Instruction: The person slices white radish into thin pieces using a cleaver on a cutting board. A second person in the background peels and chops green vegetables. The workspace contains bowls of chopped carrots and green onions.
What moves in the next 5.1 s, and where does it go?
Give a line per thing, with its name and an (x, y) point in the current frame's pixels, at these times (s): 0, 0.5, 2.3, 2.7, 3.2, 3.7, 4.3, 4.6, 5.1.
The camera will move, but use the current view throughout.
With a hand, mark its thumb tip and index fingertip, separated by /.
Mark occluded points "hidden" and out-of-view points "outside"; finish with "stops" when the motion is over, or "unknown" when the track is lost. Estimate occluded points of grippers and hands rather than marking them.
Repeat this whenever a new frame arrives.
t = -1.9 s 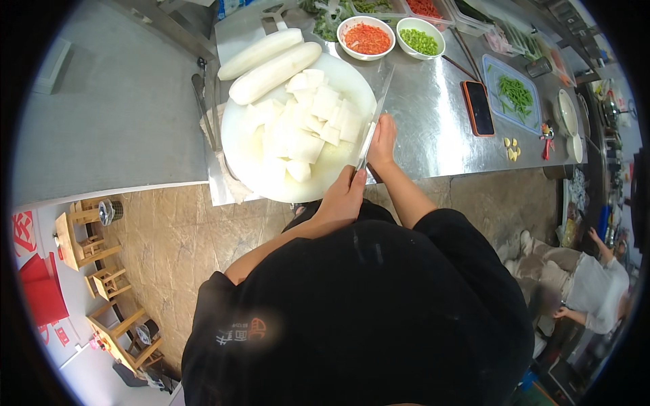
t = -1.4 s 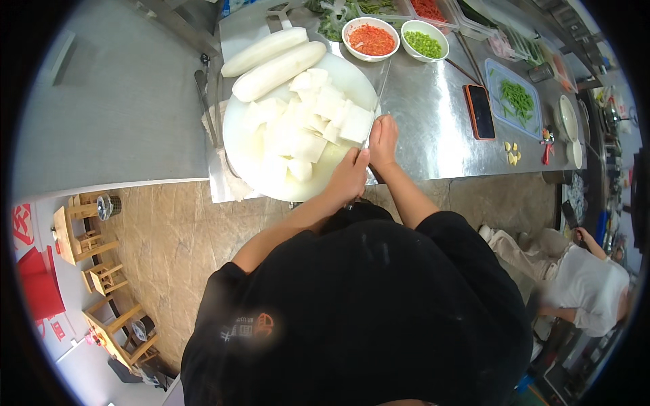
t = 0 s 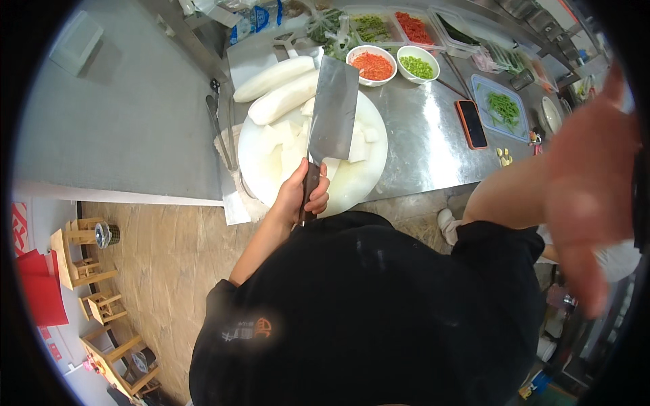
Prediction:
steel cleaver with dark handle: (331, 120) (343, 128) (349, 125) (348, 123) (322, 129) (312, 159) (312, 168) stops
left hand: (303, 158)/(323, 175) (315, 163)/(331, 182) (334, 169)/(330, 175) (334, 182)/(320, 176) (305, 187)/(291, 180) (283, 213)/(271, 203) (291, 209)/(279, 198) (292, 210)/(280, 199) (292, 217)/(279, 206)
right hand: (488, 219)/(533, 161) (520, 164)/(506, 157) (395, 150)/(416, 126) (340, 147)/(345, 128) (311, 154)/(314, 131) (305, 126)/(305, 101) (299, 163)/(293, 138) (301, 166)/(292, 137) (306, 131)/(313, 114)

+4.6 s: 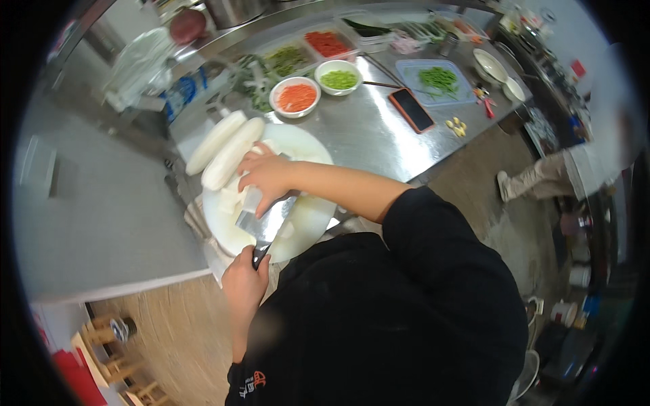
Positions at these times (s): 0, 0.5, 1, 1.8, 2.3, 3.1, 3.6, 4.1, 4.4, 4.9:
steel cleaver with dark handle: (270, 216) (274, 214) (222, 244) (241, 198) (238, 186) (211, 201) (215, 224) (207, 233) (219, 206) (301, 170)
smartphone in orange case: (410, 111) (410, 111) (410, 111) (410, 111) (411, 108) (367, 111) (194, 137) (195, 134) (201, 127) (201, 127)
pile of white radish slices: (242, 193) (248, 191) (270, 183) stops
left hand: (267, 257)/(253, 251) (270, 263)/(255, 257) (248, 289)/(251, 292) (255, 254)/(241, 252) (257, 240)/(246, 240) (241, 256)/(231, 255) (246, 280)/(237, 279) (230, 290)/(220, 285) (231, 267)/(224, 260) (288, 237)/(280, 225)
right hand: (263, 215)/(246, 191) (258, 181)/(259, 163) (302, 147)/(307, 124) (342, 172)/(342, 149) (392, 134)/(406, 116) (371, 123)/(378, 104) (211, 142)/(199, 120) (206, 137)/(196, 122) (247, 143)/(250, 122) (324, 222)/(328, 213)

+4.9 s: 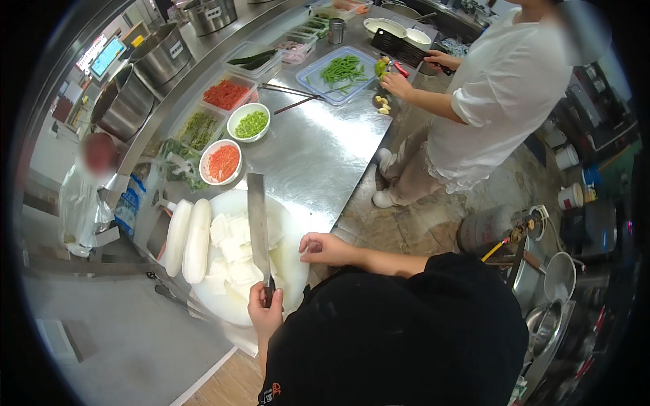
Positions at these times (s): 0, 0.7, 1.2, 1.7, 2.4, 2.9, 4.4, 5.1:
right hand: (302, 261)/(301, 251) (319, 256)/(319, 247) (318, 254)/(318, 246) (315, 254)/(314, 245) (312, 253)/(312, 244) (312, 253)/(312, 244) (307, 252)/(307, 243) (308, 249)/(308, 241)

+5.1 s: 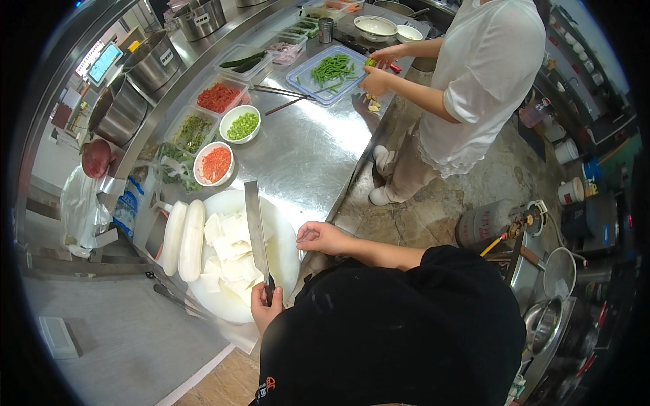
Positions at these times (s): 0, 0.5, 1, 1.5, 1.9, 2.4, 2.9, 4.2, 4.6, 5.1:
right hand: (298, 247)/(298, 240) (299, 248)/(299, 239) (299, 250)/(298, 241) (298, 251)/(296, 243) (290, 251)/(288, 244) (291, 243)/(289, 236) (295, 235)/(292, 227) stops

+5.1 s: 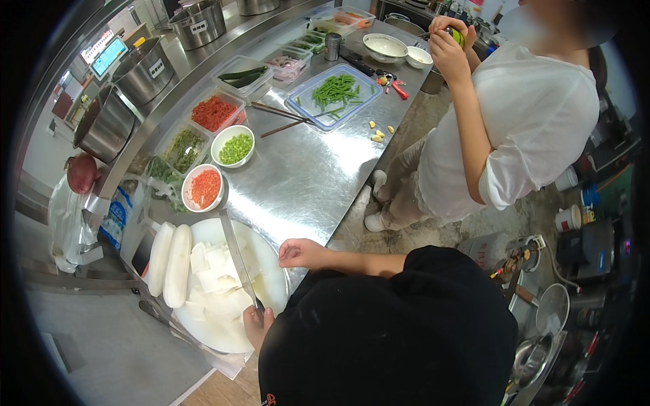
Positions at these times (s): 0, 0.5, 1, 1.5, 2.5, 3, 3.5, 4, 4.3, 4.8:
steel cleaver with dark handle: (238, 257) (237, 257) (235, 259) (234, 261) (210, 329) (209, 321) (204, 309) (224, 294) (223, 296) (229, 295)
white radish block: hidden hidden hidden hidden (240, 259) (246, 265) (245, 264) (252, 258) stops
left hand: (267, 311)/(257, 307) (267, 311)/(257, 307) (264, 310)/(254, 308) (266, 313)/(256, 309) (260, 355)/(262, 355) (259, 356)/(258, 354) (251, 350)/(243, 351) (267, 341)/(258, 340) (268, 341)/(259, 340) (273, 341)/(264, 339)
right hand: (282, 267)/(279, 258) (281, 266)/(279, 258) (280, 268)/(278, 259) (280, 267)/(278, 260) (255, 271)/(230, 252) (257, 279)/(232, 257) (259, 276)/(237, 255) (263, 264)/(246, 253) (262, 267)/(241, 249) (265, 262)/(239, 243)

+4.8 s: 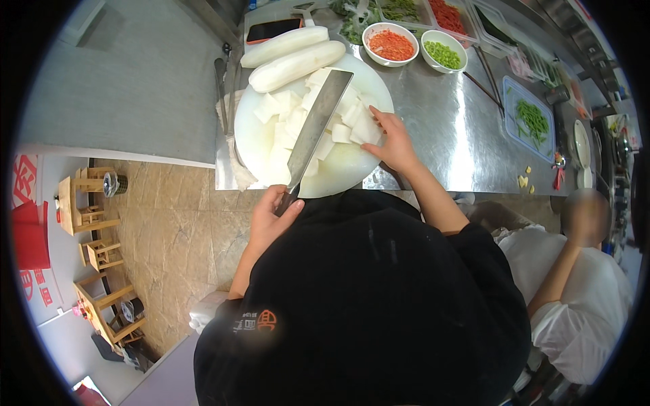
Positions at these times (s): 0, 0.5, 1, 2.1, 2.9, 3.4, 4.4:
steel cleaver with dark handle: (317, 130) (324, 129) (313, 128) (339, 121) (329, 113) (328, 115) (352, 133)
white radish block: (367, 129) (365, 128) (360, 140) (379, 140) (363, 133) (365, 135) (370, 134)
pile of white radish slices: (327, 124) (327, 124) (327, 124) (313, 104) (329, 93) stops
left hand: (301, 203)/(294, 193) (304, 203)/(298, 193) (299, 203)/(292, 193) (310, 160)/(310, 172) (301, 159)/(310, 171) (305, 176)/(308, 185) (328, 181)/(324, 192)
right hand: (368, 144)/(371, 109) (354, 138)/(384, 113) (369, 154)/(362, 122) (373, 145)/(380, 126) (354, 152)/(365, 121) (362, 145)/(369, 121) (362, 141)/(377, 122)

